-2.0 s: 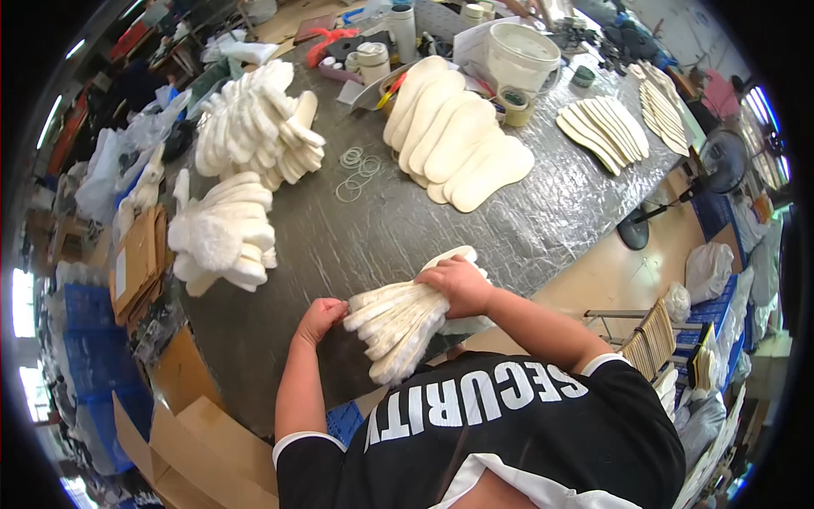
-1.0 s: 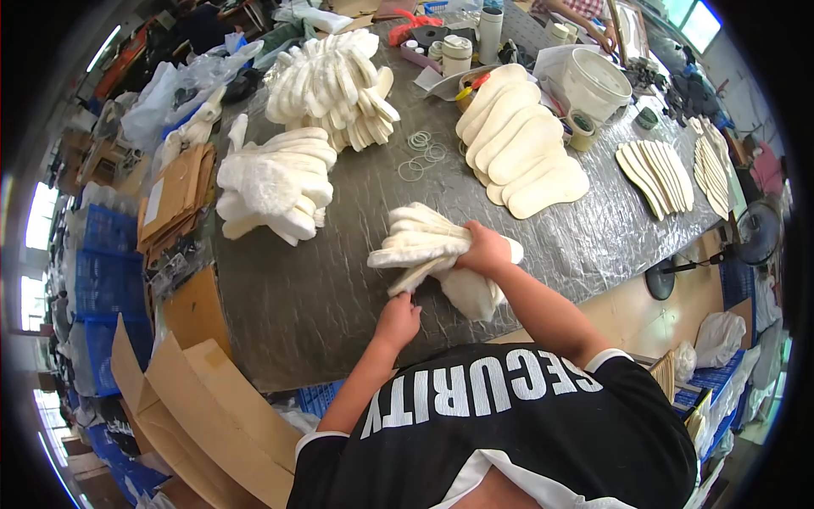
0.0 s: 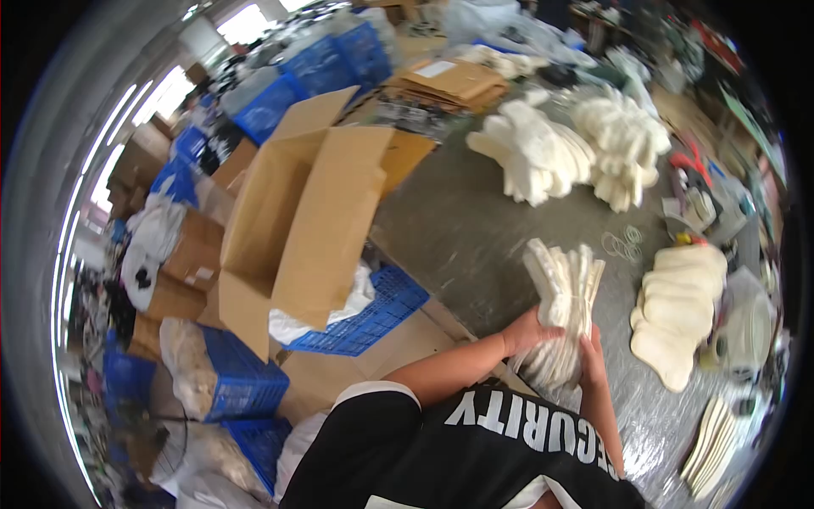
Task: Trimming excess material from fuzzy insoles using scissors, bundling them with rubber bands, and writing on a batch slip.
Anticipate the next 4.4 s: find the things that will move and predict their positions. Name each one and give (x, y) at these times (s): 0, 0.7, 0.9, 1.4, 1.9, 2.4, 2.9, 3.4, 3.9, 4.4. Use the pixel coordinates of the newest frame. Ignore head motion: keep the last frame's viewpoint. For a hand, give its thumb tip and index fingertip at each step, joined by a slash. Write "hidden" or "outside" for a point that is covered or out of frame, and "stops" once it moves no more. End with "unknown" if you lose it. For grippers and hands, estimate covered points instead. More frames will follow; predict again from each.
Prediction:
banded bundle of fuzzy white insoles: (562, 312) (550, 262) (583, 220) (461, 225) (470, 262) (543, 274) (546, 280) (547, 276) (542, 271) (542, 271)
left hand: (563, 330)/(561, 302) (446, 330)/(450, 292) (394, 349)/(396, 331) (396, 354)/(397, 341) (463, 289)/(466, 273) (517, 342)/(522, 341) (522, 291)/(538, 260) (544, 274)/(555, 255) (475, 238)/(470, 218) (308, 282)/(296, 276)
right hand: (579, 335)/(577, 320) (584, 311)/(561, 281) (609, 273)/(591, 246) (496, 232)/(484, 215) (490, 280)/(494, 255) (550, 318)/(540, 291) (547, 334)/(559, 315) (585, 374)/(596, 364) (581, 367)/(581, 360) (551, 352)/(548, 336)

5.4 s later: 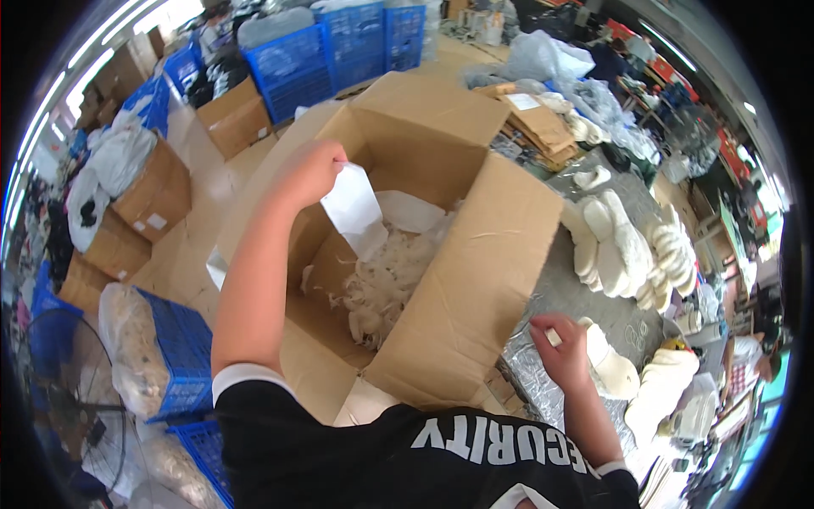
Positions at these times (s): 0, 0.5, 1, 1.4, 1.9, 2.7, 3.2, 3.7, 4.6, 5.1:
white paper slip: (356, 213) (439, 222) (478, 284) (509, 307) (556, 297) (607, 437) (599, 439) (605, 446) stops
torn white paper scrap: hidden hidden hidden (429, 317) (309, 265) hidden hidden hidden hidden hidden
black marker pen: hidden hidden hidden hidden hidden hidden hidden hidden (680, 354) (677, 370)
red and yellow handled scissors: (680, 346) (680, 346) (680, 346) (680, 346) (680, 346) (680, 346) (680, 346) (680, 346) (680, 326) (681, 331)
left hand: (334, 169)/(338, 164) (349, 137)/(349, 128) (469, 242)/(461, 248) (481, 272)/(465, 275) (314, 216)/(307, 207) (595, 422)/(594, 421) (592, 421)/(590, 417) (666, 364)/(671, 354) (678, 328)/(683, 319) (683, 359)/(686, 355)
right hand: (534, 332)/(536, 321) (459, 213)/(454, 216) (479, 251)/(485, 249) (512, 279)/(516, 274) (566, 286)/(566, 285) (605, 449)/(605, 453) (603, 455)/(605, 454) (638, 414)/(641, 411) (678, 389)/(684, 386) (678, 393)/(684, 388)

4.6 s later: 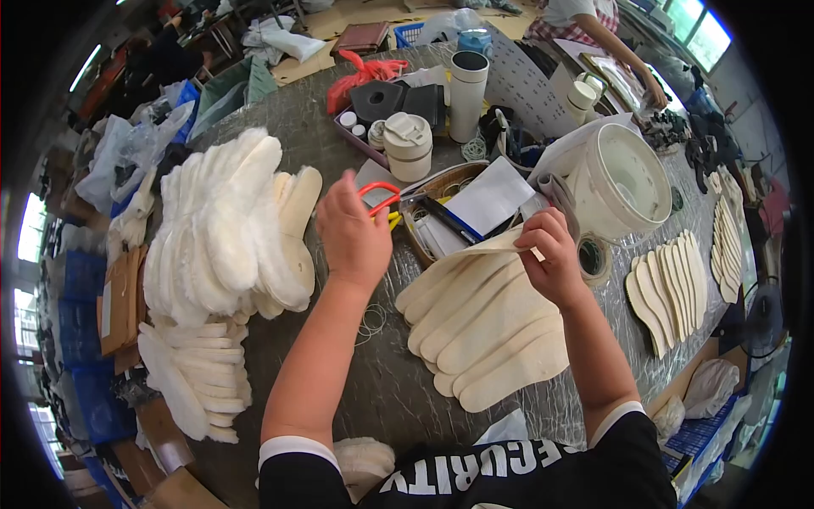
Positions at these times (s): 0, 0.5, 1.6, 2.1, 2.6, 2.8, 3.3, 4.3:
white paper slip: (504, 429) (504, 429) (504, 429) (504, 429) (554, 396) (552, 394) (534, 398) (513, 422)
black marker pen: (450, 219) (489, 221) (524, 486) (521, 447) (551, 398) (561, 383) (557, 394) (555, 420)
black marker cap: hidden hidden (496, 506) hidden hidden hidden hidden (498, 434)
fanned stack of flat cream insoles: (486, 318) (489, 323) (507, 324) stops
left hand: (388, 206)/(374, 186) (475, 197)/(472, 183) (495, 507)/(496, 501) (505, 485)/(506, 480) (491, 446)/(494, 433) (529, 442)/(532, 430) (508, 444)/(516, 423) (500, 443)/(496, 438)
right hand: (523, 252)/(525, 247) (533, 254)/(534, 243) (537, 489)/(520, 485) (514, 451)/(516, 444) (556, 391)/(541, 393) (574, 374)/(559, 376) (573, 385)/(564, 385) (555, 408)/(547, 418)

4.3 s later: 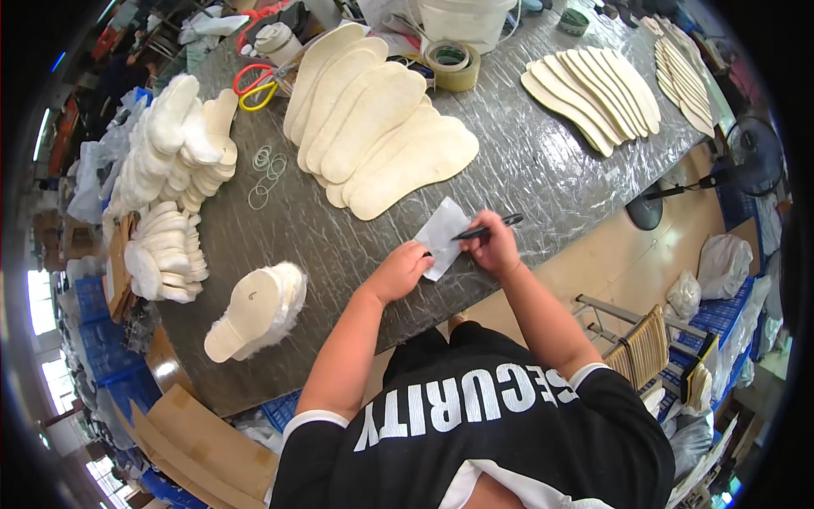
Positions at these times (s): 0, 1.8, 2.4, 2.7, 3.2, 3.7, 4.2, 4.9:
white paper slip: (440, 238) (436, 227) (416, 235) (425, 230) (427, 215) (414, 209) stops
black marker pen: (487, 228) (478, 244) (477, 219) (483, 204) (476, 239) (455, 220) stops
black marker cap: (427, 255) (422, 258) (371, 237) (373, 240) hidden hidden hidden hidden
left hand: (432, 264)/(428, 261) (423, 262)/(416, 254) (397, 237)/(383, 240) (395, 235)/(381, 242) (415, 268)/(419, 263) (419, 270)/(418, 269) stops
right hand: (482, 213)/(476, 226) (461, 255)/(459, 240) (453, 234)/(459, 215) (455, 214)/(464, 198) (458, 253)/(461, 239) (433, 220)/(435, 212) (433, 226)/(437, 217) (439, 222)/(444, 217)

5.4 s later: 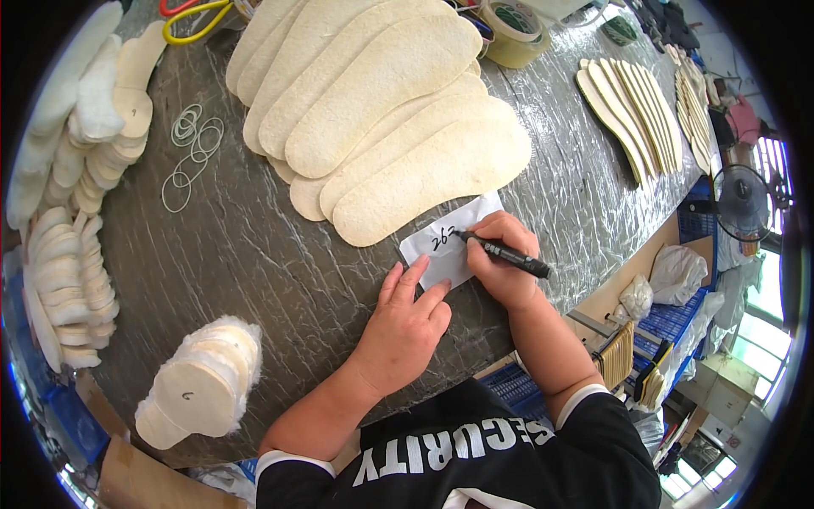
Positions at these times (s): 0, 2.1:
black marker pen: (502, 252) (511, 267)
right hand: (470, 243)/(480, 239) (481, 259)/(493, 259)

